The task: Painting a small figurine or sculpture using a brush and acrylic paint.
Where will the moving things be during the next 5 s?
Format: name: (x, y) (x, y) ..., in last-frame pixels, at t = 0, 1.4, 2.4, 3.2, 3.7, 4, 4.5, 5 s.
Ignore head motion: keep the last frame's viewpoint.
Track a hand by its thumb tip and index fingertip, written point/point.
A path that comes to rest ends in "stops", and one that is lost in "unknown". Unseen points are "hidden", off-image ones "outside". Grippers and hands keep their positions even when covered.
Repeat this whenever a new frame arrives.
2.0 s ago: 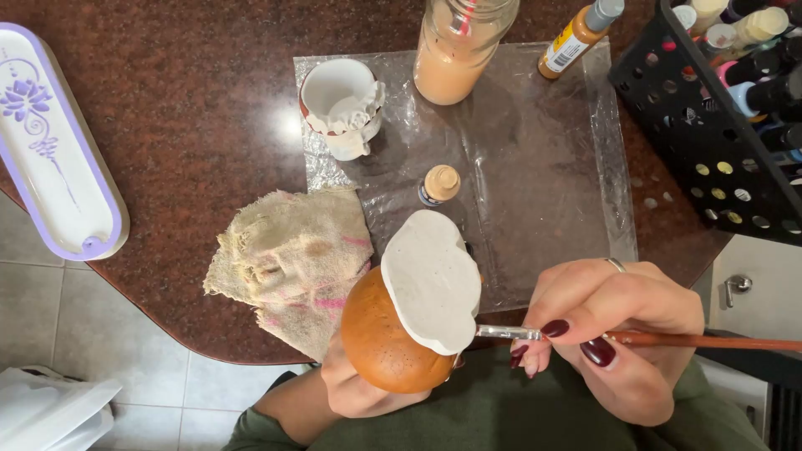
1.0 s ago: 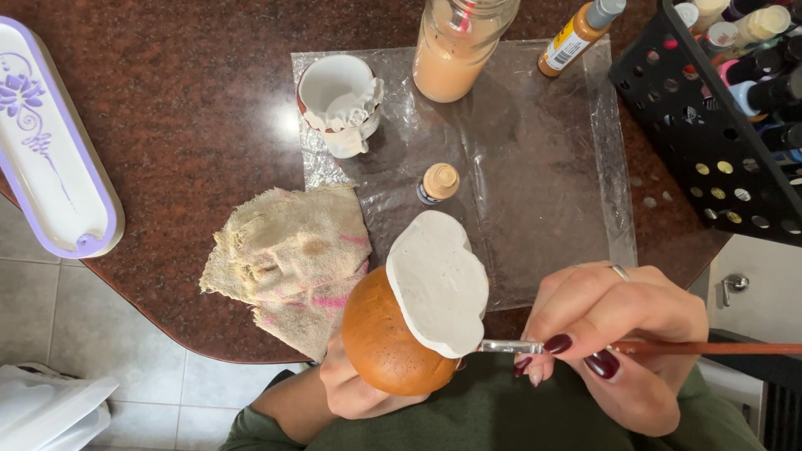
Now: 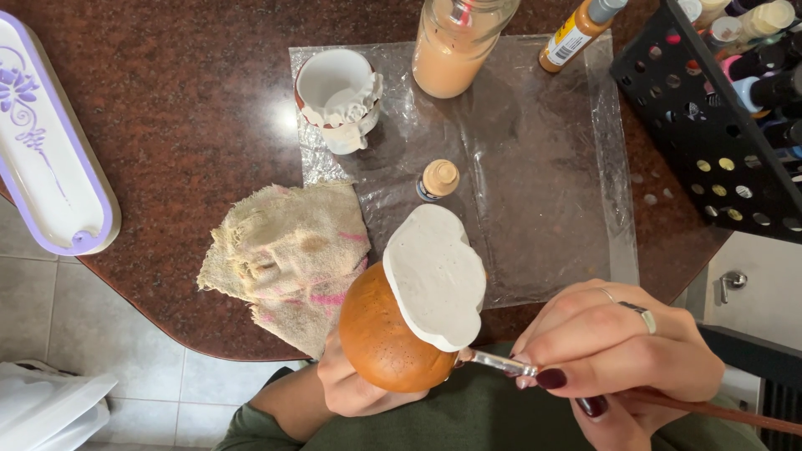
white figurine pot with orange-brown braided hair: (411, 304) (414, 307) (416, 312) (413, 308) (412, 301) (417, 273) (419, 269) (420, 267)
paintbrush with orange handle: (658, 400) (666, 395) (676, 373) (672, 380) (665, 412) (687, 376) (673, 395) (651, 414)
left hand: (464, 354)/(442, 342) (465, 357)/(446, 345) (467, 359)/(444, 343) (473, 345)/(450, 333) (461, 339)/(450, 325) (443, 332)/(437, 309) (445, 330)/(432, 303) (440, 330)/(437, 312)
right hand: (575, 381)/(568, 371) (587, 381)/(579, 366) (598, 360)/(584, 354) (599, 359)/(592, 350) (581, 385)/(580, 373) (610, 344)/(604, 339) (600, 362)/(589, 340) (568, 375)/(565, 350)

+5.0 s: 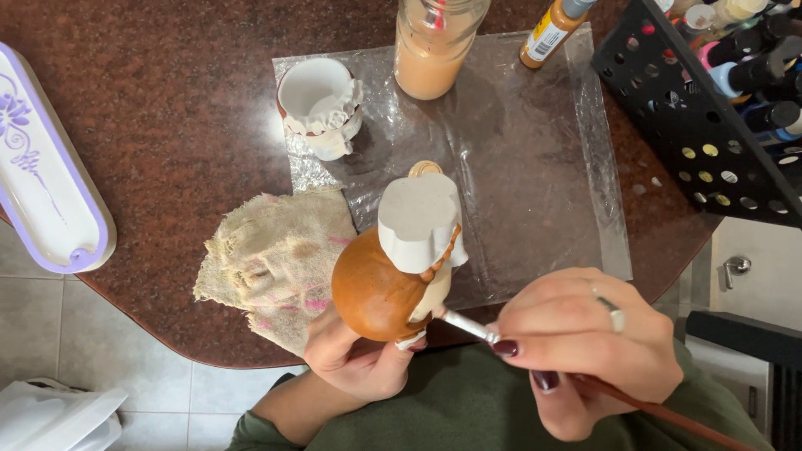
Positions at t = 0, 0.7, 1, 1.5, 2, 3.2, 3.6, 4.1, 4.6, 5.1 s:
white figurine pot with orange-brown braided hair: (399, 264) (405, 239) (407, 239) (406, 241) (405, 241) (416, 263) (399, 279) (413, 303) (412, 301) (393, 303)
paintbrush with orange handle: (614, 392) (574, 375) (580, 383) (631, 359) (632, 377) (553, 312) (532, 343) (547, 320) (552, 325) (523, 323)
left hand: (420, 325)/(416, 308) (400, 316)/(390, 281) (400, 317)/(393, 282) (397, 318)/(391, 284) (390, 315)/(381, 277) (420, 330)/(383, 256) (427, 331)/(368, 260) (428, 357)/(387, 285) (438, 345)/(371, 300) (422, 354)/(370, 309)
right hand: (538, 360)/(532, 335) (489, 318)/(507, 313) (500, 342)/(521, 325) (547, 310)/(554, 296) (532, 330)/(535, 314) (487, 262)/(507, 244) (469, 293)/(494, 298) (456, 332)/(511, 304) (460, 344)/(530, 303) (442, 342)/(510, 300)

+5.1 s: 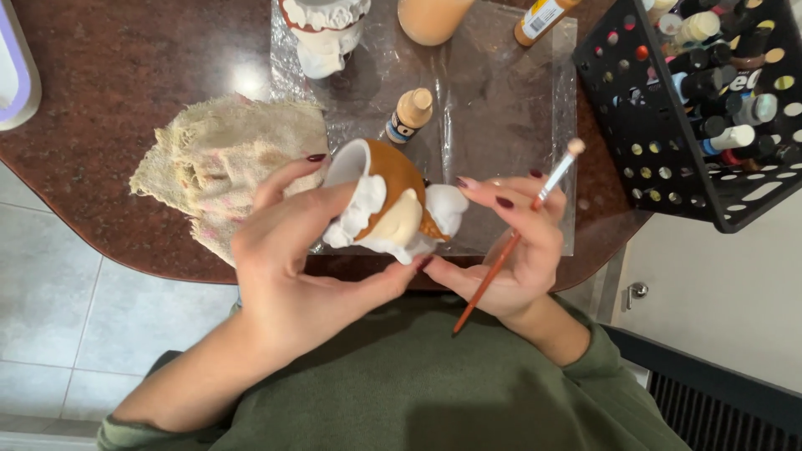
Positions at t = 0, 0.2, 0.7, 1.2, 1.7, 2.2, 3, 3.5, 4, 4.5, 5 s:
white figurine pot with orange-brown braided hair: (391, 200) (357, 189) (375, 202) (368, 203) (361, 198) (362, 197) (364, 197) (365, 198) (368, 198) stops
paintbrush with orange handle: (515, 238) (561, 180) (519, 200) (507, 195) (505, 275) (463, 287) (465, 287) (473, 299) (484, 290) (483, 284) (508, 280)
left hand: (413, 256)/(374, 192) (372, 239)/(351, 184) (371, 254)/(369, 221) (372, 238)/(369, 184) (385, 234)/(361, 183) (387, 231)/(361, 182) (386, 234)/(362, 179) (397, 236)/(364, 183) (391, 234)/(366, 182) (391, 238)/(365, 184) (388, 242)/(366, 192)
right hand: (422, 260)/(512, 209) (535, 212)/(550, 180) (459, 192)/(458, 188) (447, 196)/(447, 193) (467, 255)/(469, 245) (425, 257)/(430, 249) (425, 259)/(430, 248) (422, 264)/(425, 256) (434, 258)/(439, 250) (439, 255)/(444, 248) (452, 251)/(454, 243)

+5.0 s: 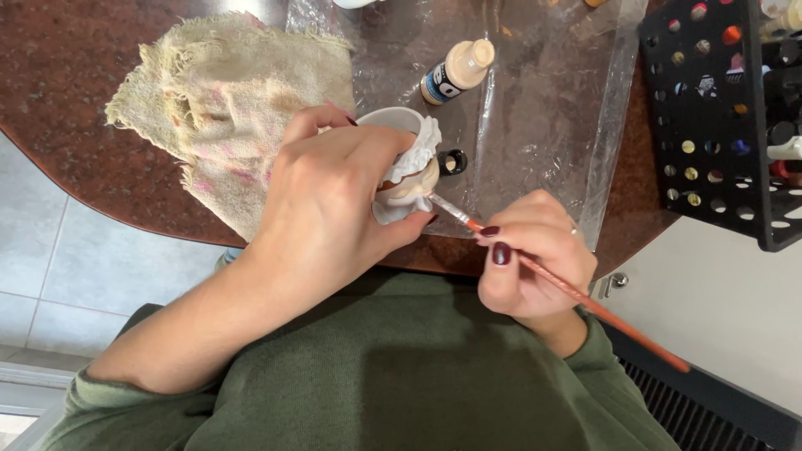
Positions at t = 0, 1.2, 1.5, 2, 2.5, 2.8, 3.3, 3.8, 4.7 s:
paintbrush with orange handle: (549, 277) (511, 265) (509, 264) (508, 262) (510, 260) (511, 260) (514, 258) (520, 256) (559, 253)
left hand: (417, 213)/(405, 151) (412, 207)/(400, 140) stops
right hand: (489, 234)/(492, 226) (466, 231)/(472, 223) (465, 228)/(471, 223) (465, 227)/(469, 221) (464, 225)/(471, 219) (467, 226)/(472, 217) (469, 228)/(475, 218) (477, 222)/(481, 215) (542, 243)/(548, 225)

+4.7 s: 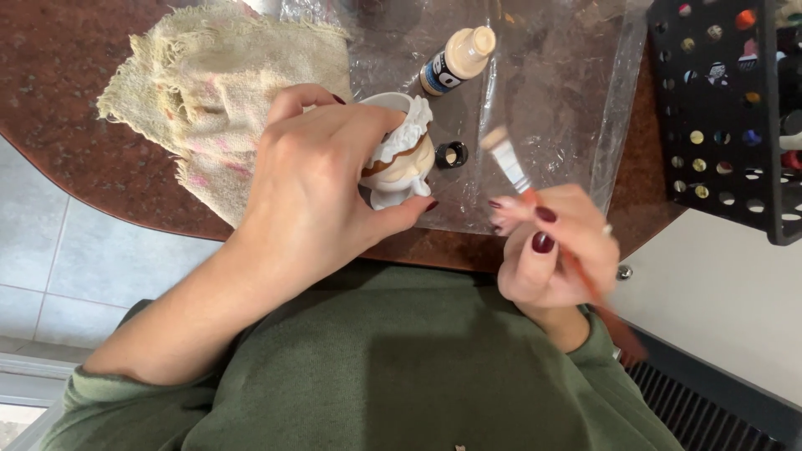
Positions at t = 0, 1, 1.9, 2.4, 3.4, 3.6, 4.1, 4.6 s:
paintbrush with orange handle: (564, 247) (527, 175) (524, 243) (515, 242) (513, 243) (508, 247) stops
left hand: (413, 196)/(396, 127) (373, 218)/(412, 130) (379, 210)/(399, 119) (382, 211)/(398, 122) (381, 214)/(400, 125) stops
right hand: (547, 236)/(553, 218) (433, 195)/(494, 160) (494, 218)/(506, 207) (490, 225)/(496, 209) (486, 225)/(491, 213) (486, 222)/(491, 210) (483, 237)/(487, 223) (478, 228)/(488, 213)

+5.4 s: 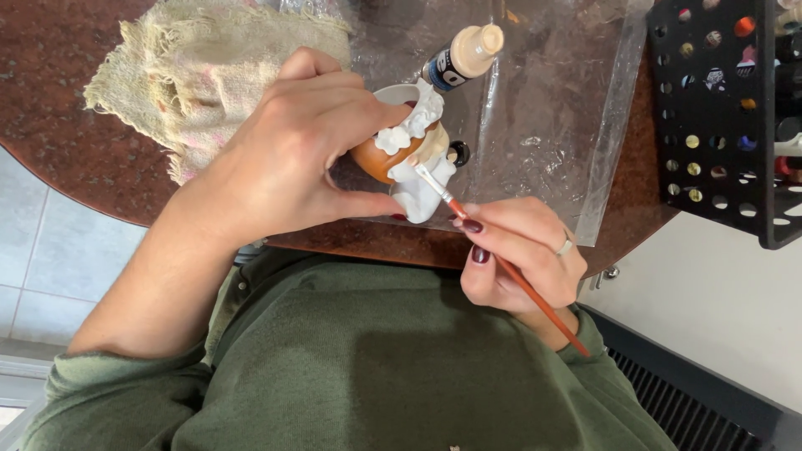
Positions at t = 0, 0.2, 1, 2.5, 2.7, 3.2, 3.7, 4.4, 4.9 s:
paintbrush with orange handle: (499, 258) (503, 255) (494, 262) (506, 278) (507, 281) (528, 265) (546, 244) (570, 235) (582, 212)
left hand: (391, 214)/(402, 119) (391, 215)/(403, 121) (393, 215)/(402, 121) (391, 219)/(404, 123) (391, 222)/(404, 123) (391, 217)/(405, 126) (393, 210)/(408, 128) (395, 212)/(408, 128) (398, 211)/(413, 132)
right hand: (476, 236)/(483, 221) (479, 230)/(487, 218) (473, 238)/(478, 225) (480, 252)/(481, 237) (476, 252)/(480, 238) (503, 245)/(504, 232) (521, 219)/(512, 203) (535, 211)/(518, 202) (558, 196)/(539, 192)

